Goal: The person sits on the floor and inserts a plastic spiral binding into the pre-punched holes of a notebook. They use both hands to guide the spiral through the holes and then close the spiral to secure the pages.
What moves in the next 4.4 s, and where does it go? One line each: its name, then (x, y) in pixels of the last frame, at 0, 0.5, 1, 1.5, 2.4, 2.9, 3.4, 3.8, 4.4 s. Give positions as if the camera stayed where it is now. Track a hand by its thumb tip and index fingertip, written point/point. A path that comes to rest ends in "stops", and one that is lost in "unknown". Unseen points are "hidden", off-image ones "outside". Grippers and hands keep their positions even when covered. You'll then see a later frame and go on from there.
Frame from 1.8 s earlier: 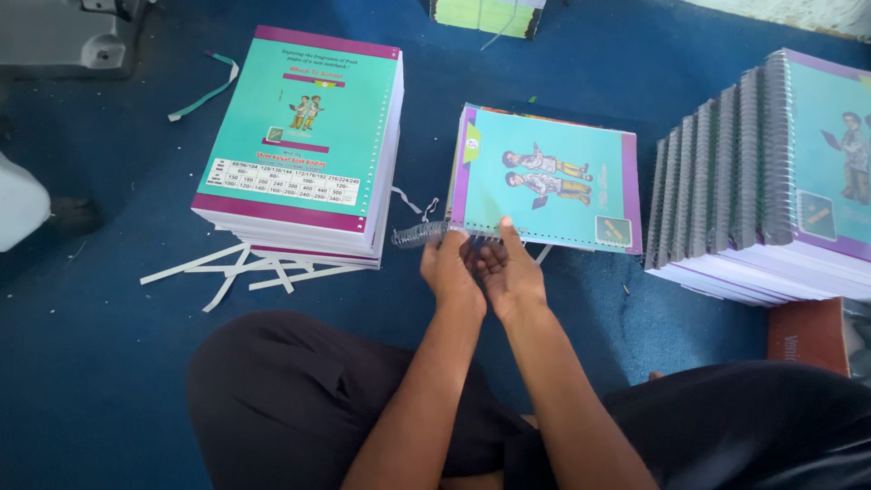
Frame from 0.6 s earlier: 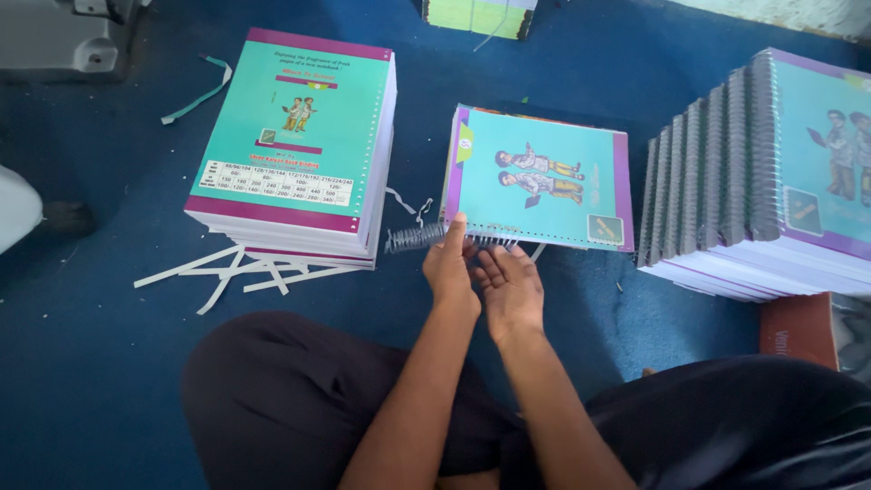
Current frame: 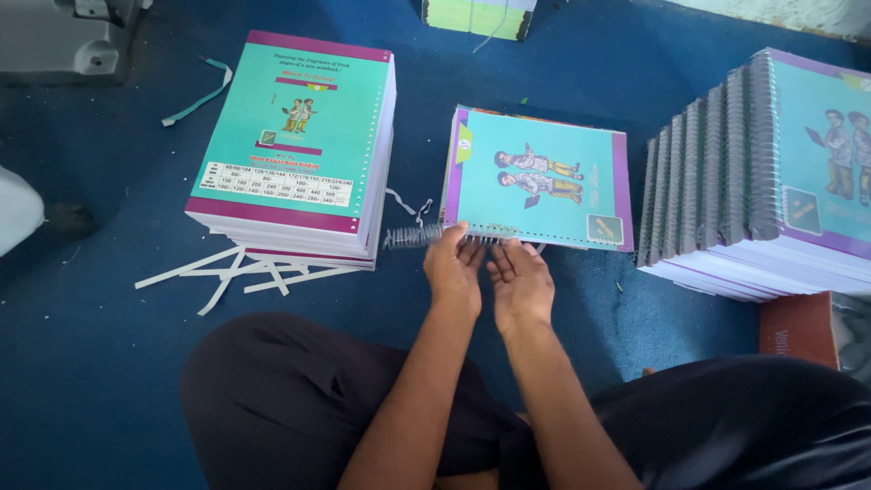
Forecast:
left hand: (460, 228)/(459, 224) (462, 234)/(449, 225) (456, 219)/(453, 225) (466, 217)/(464, 233) (464, 226)/(469, 232) (451, 239)/(456, 245) (448, 242)/(456, 233) (459, 224)/(448, 228) (465, 221)/(466, 236)
right hand: (515, 241)/(511, 238) (527, 232)/(504, 244) (507, 232)/(502, 230) (504, 234)/(504, 224) (495, 237)/(497, 230) (495, 237)/(498, 230) (501, 228)/(495, 233) (498, 236)/(500, 228) (506, 226)/(496, 235)

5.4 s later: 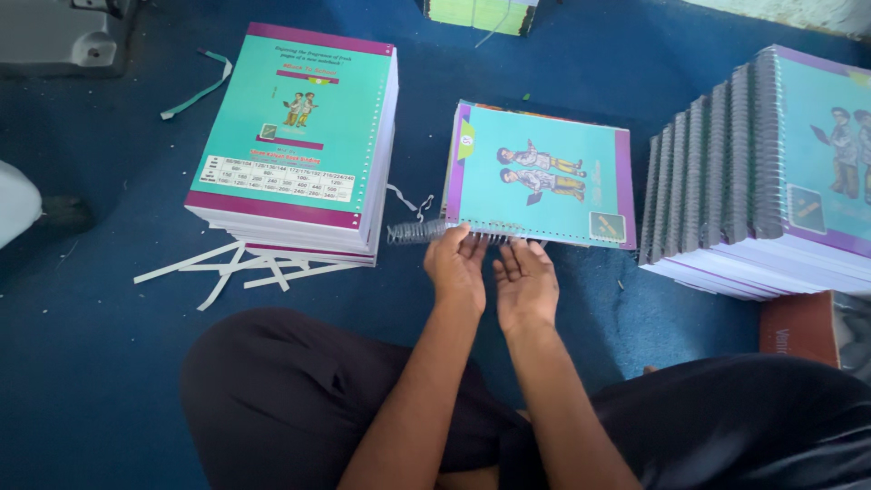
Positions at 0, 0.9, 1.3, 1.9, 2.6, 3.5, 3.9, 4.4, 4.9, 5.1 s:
left hand: (464, 229)/(456, 229) (464, 225)/(450, 226) (460, 225)/(447, 220) (465, 223)/(447, 226) (450, 228)/(435, 221) (460, 229)/(440, 221) (460, 229)/(441, 220) (466, 231)/(443, 219) (459, 224)/(459, 219) (466, 228)/(466, 222)
right hand: (522, 245)/(523, 238) (536, 229)/(512, 231) (515, 229)/(507, 229) (533, 227)/(512, 224) (531, 230)/(509, 225) (531, 236)/(513, 233) (532, 232)/(512, 231) (537, 225)/(512, 229) (517, 225)/(511, 226) (521, 218)/(507, 227)

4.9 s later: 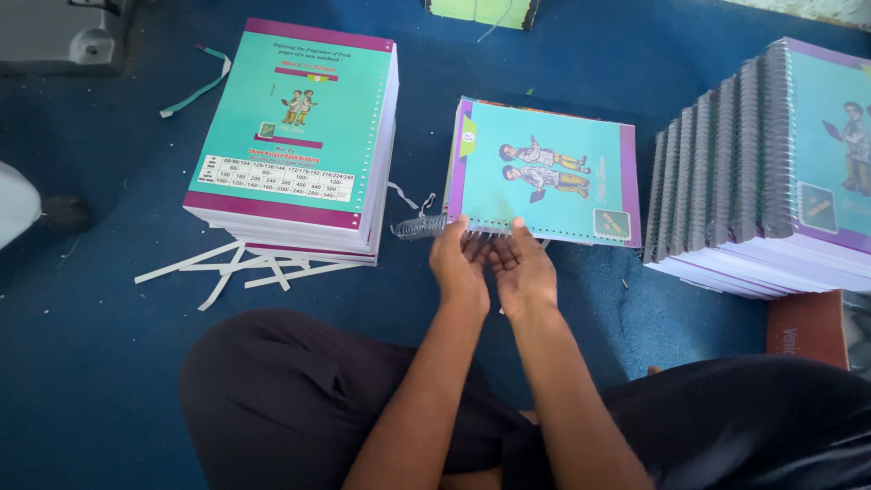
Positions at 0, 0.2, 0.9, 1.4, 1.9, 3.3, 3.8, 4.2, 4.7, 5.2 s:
left hand: (460, 222)/(460, 217) (468, 226)/(467, 220) (476, 226)/(472, 227) (466, 220)/(469, 226) (472, 217)/(466, 234) (477, 225)/(469, 222) (470, 214)/(470, 222) (478, 223)/(469, 225) (461, 216)/(468, 217) (471, 219)/(463, 234)
right hand: (519, 223)/(513, 224) (523, 216)/(509, 225) (516, 222)/(500, 230) (515, 230)/(513, 226) (526, 239)/(523, 239) (544, 225)/(516, 243) (518, 236)/(517, 234) (523, 225)/(509, 243) (517, 232)/(520, 224) (510, 233)/(507, 229)

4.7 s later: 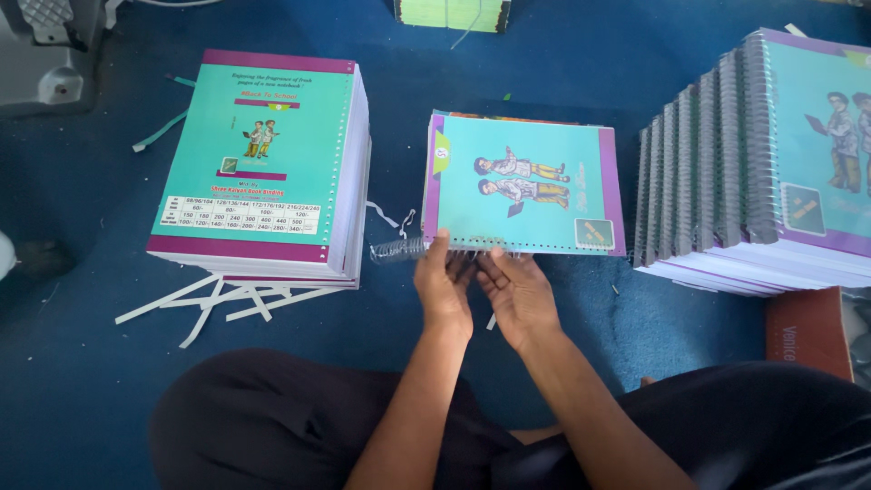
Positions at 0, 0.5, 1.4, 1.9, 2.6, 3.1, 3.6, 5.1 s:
left hand: (441, 237)/(450, 236) (452, 239)/(445, 254) (453, 236)/(457, 252) (452, 239)/(455, 250) (450, 235)/(454, 251) (450, 239)/(455, 246) (458, 249)/(454, 247) (447, 248)/(436, 240)
right hand: (499, 251)/(503, 241) (493, 252)/(490, 247) (495, 255)/(487, 257) (505, 254)/(506, 260) (522, 264)/(519, 261) (529, 251)/(516, 253) (533, 240)/(507, 262) (511, 242)/(504, 247)

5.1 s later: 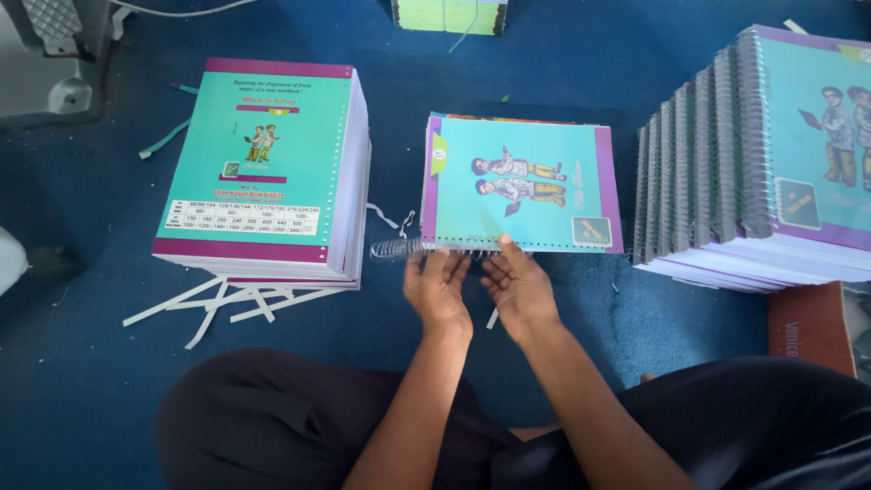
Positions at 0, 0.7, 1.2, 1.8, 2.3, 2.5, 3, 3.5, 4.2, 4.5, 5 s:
left hand: (442, 247)/(432, 240) (435, 242)/(438, 247) (433, 249)/(432, 245) (439, 238)/(440, 257) (437, 240)/(438, 254) (441, 240)/(445, 242) (457, 240)/(451, 243) (487, 254)/(473, 238) (446, 246)/(443, 242) (442, 247)/(440, 246) (433, 236)/(444, 244)
right hand: (505, 240)/(500, 245) (499, 241)/(494, 249) (501, 245)/(491, 252) (513, 262)/(514, 261) (524, 261)/(524, 259) (523, 257)/(523, 255) (530, 253)/(508, 251) (532, 245)/(508, 258) (522, 245)/(507, 249) (529, 238)/(513, 252) (512, 243)/(506, 243)

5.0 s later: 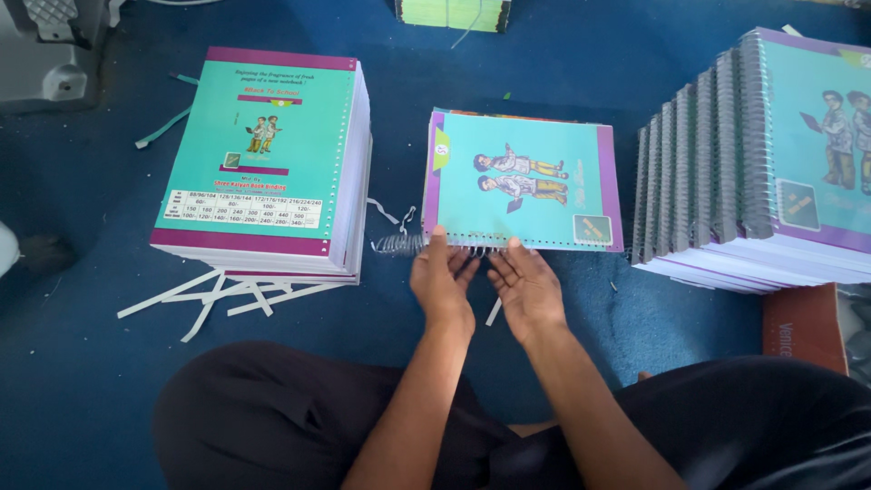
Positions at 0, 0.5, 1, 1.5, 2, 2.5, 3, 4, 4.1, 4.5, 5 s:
left hand: (438, 233)/(448, 241) (444, 231)/(443, 247) (446, 235)/(441, 247) (448, 237)/(446, 244) (456, 240)/(451, 238) (446, 240)/(447, 236) (438, 231)/(448, 245) (449, 239)/(447, 238) stops
right hand: (516, 241)/(510, 241) (503, 250)/(506, 234) (505, 249)/(504, 245) (512, 243)/(503, 243) (512, 241)/(502, 247) (516, 239)/(504, 247) (539, 246)/(517, 248) (545, 230)/(520, 248) (547, 232)/(527, 245) (545, 236)/(518, 248) (525, 240)/(515, 239)

